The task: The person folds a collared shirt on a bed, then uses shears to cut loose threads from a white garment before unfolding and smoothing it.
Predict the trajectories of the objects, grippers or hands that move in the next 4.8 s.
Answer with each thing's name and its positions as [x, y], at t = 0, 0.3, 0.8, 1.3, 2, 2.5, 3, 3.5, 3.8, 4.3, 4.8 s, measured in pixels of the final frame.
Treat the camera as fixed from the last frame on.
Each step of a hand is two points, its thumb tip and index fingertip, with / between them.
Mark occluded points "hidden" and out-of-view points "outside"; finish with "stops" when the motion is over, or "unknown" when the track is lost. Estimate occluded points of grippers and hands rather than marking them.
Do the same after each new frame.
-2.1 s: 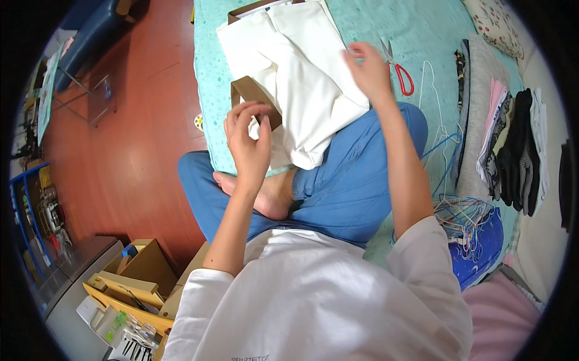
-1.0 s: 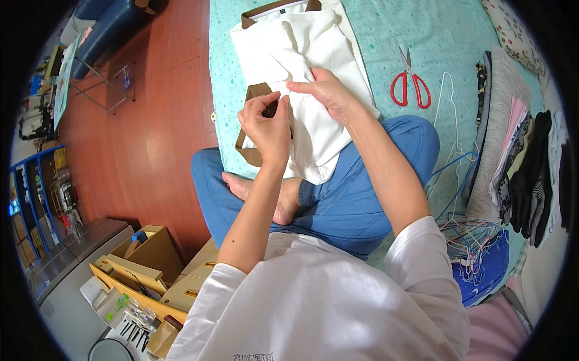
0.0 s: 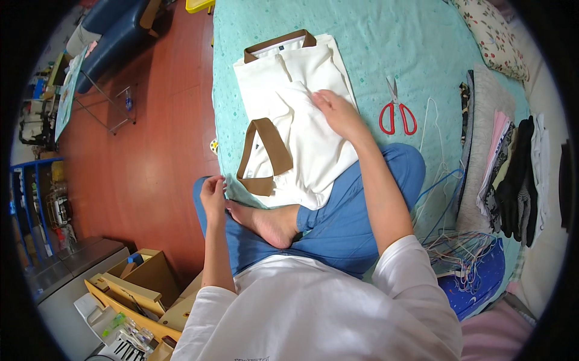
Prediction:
white polo shirt with brown collar: [297, 131] [301, 130] [297, 118] [298, 110] [295, 119] [292, 124] [315, 180] [317, 176] [316, 179] [312, 184] [309, 194]
left hand: [220, 180]/[221, 178] [234, 136]/[235, 132] [236, 86]/[236, 92] [240, 71]/[242, 69] [238, 144]/[241, 146] [236, 169]/[230, 165] [297, 296]/[305, 286] [281, 203]/[271, 177] [285, 203]/[273, 178] [247, 186]/[260, 190] [261, 216]/[281, 218]
right hand: [310, 101]/[313, 96] [332, 77]/[342, 69] [337, 55]/[343, 57] [329, 52]/[331, 56] [302, 83]/[301, 80] [321, 98]/[314, 90] [404, 237]/[396, 238] [359, 245]/[375, 219] [351, 245]/[365, 218] [358, 236]/[356, 219] [329, 262]/[325, 244]

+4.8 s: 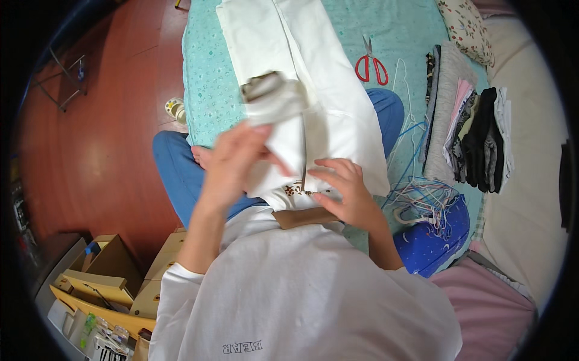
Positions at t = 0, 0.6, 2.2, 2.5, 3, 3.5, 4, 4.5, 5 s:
white polo shirt with brown collar: [308, 113] [310, 115] [307, 108] [302, 48] [282, 45] [279, 42] [285, 42] [317, 18] [299, 34]
left hand: [264, 126]/[281, 134] [278, 192]/[274, 171] [277, 195]/[300, 177] [254, 48]/[260, 53] [247, 66]/[241, 66] [222, 23]/[208, 19] outside outside outside
right hand: [321, 197]/[315, 177] [357, 148]/[359, 148] [382, 152]/[361, 133] [354, 46]/[343, 47] [327, 36]/[323, 39] [322, 29]/[320, 31] [322, 27]/[317, 37] [339, 13]/[304, 21] [336, 13]/[307, 23]

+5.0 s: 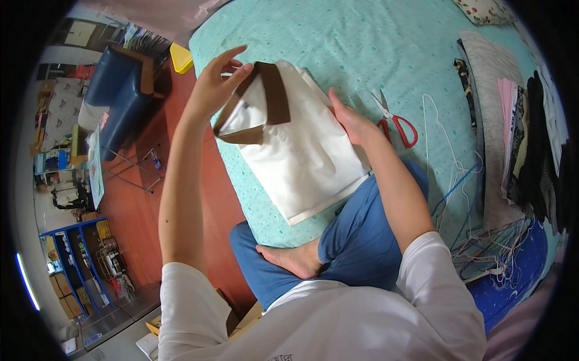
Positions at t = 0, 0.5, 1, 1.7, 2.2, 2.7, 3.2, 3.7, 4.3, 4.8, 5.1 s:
white polo shirt with brown collar: [294, 144] [296, 146] [296, 145] [297, 146] [297, 147] [301, 150] [302, 151] [304, 151] [300, 150] [297, 126] [309, 133]
folded white polo shirt with brown collar: [321, 207] [321, 207] [321, 207] [321, 207] [321, 207] [321, 207] [321, 207] [321, 207] [241, 103] [252, 90] [259, 83]
left hand: [246, 72]/[244, 58] [235, 142]/[234, 143] [233, 141]/[236, 142] [278, 201]/[272, 200] [286, 207]/[287, 208] [288, 210]/[288, 210] [294, 214]/[291, 215] [286, 202]/[274, 200] [275, 176]/[273, 172] [329, 149]/[300, 124] [304, 150]/[302, 139]
right hand: [323, 91]/[309, 109] [312, 105]/[316, 103] [326, 106]/[331, 95] [351, 145]/[361, 135] [353, 161]/[364, 155] [363, 147]/[373, 149] [347, 138]/[358, 128] [337, 122]/[345, 114] [325, 128]/[333, 118] [310, 127]/[310, 126] [318, 125]/[316, 127]

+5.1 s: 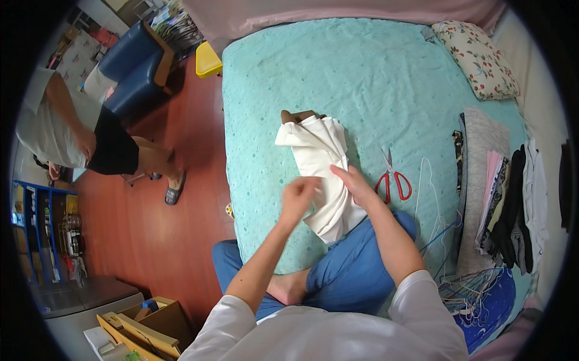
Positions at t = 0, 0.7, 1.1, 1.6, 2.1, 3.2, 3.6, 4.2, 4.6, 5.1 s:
white polo shirt with brown collar: [323, 171] [315, 68] [297, 56] stops
white garment with dark piping: [537, 190] [537, 190] [537, 190] [537, 190] [537, 190] [432, 118] [344, 211] [293, 48] stops
left hand: [318, 185]/[318, 176] [275, 185]/[258, 169] [279, 184]/[261, 167] [277, 184]/[259, 167] [252, 196]/[254, 184] [299, 268]/[302, 266] [290, 229]/[276, 213] unknown
right hand: [336, 167]/[330, 167] [327, 53]/[332, 57] [309, 37]/[321, 34] [431, 185]/[431, 175] [534, 287]/[540, 281] [531, 183]/[531, 145] [314, 190]/[311, 183] [306, 94]/[302, 75] [503, 233]/[513, 222] [531, 219]/[534, 210]

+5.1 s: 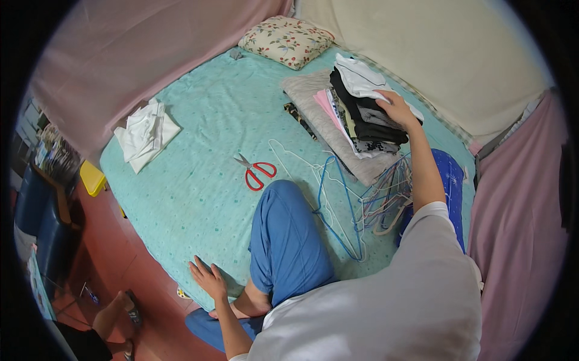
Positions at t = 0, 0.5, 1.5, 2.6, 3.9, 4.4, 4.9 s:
white garment with dark piping: [366, 83] [323, 102] [286, 256] [280, 252] [275, 248] stops
red-handled shears: [255, 171] [255, 171] [255, 171] [253, 165] [294, 290] [292, 289] [281, 291]
left hand: [211, 266]/[194, 258] [222, 258]/[225, 250] [250, 259]/[262, 250] [250, 281]/[251, 282] [248, 293]/[253, 293] [251, 294]/[254, 294] [251, 296]/[255, 297]
right hand: [377, 97]/[377, 90] [342, 88]/[334, 87] [297, 220]/[297, 209] [254, 174]/[256, 158] [284, 298]/[286, 301] [281, 298]/[284, 301] [268, 299]/[272, 303]

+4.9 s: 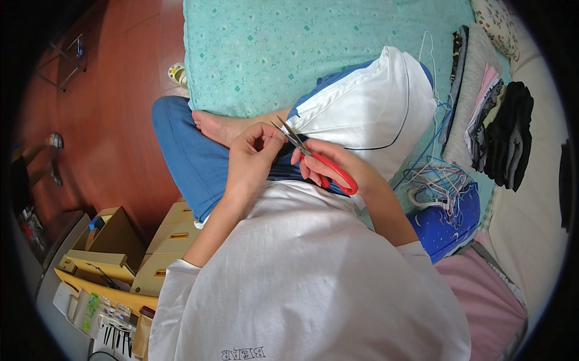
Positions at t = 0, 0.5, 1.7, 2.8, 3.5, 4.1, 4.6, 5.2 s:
white garment with dark piping: [373, 113] [373, 111] [373, 111] [372, 120] [372, 119] [382, 122] stops
red-handled shears: [317, 160] [309, 152] [308, 154] [435, 146] [437, 91] [459, 125] [470, 144] [397, 138]
left hand: [280, 135]/[283, 140] [282, 134]/[284, 141] [273, 136]/[276, 139] [289, 135]/[302, 113] [336, 194]/[350, 184] [338, 207]/[350, 201] [352, 106]/[354, 96] [364, 79]/[360, 77]
right hand: [303, 159]/[298, 166] [294, 156]/[287, 155] [292, 158]/[290, 161] [432, 127]/[426, 123] [426, 82]/[435, 66] [445, 117]/[456, 108] [461, 131]/[471, 124] [400, 123]/[372, 129]

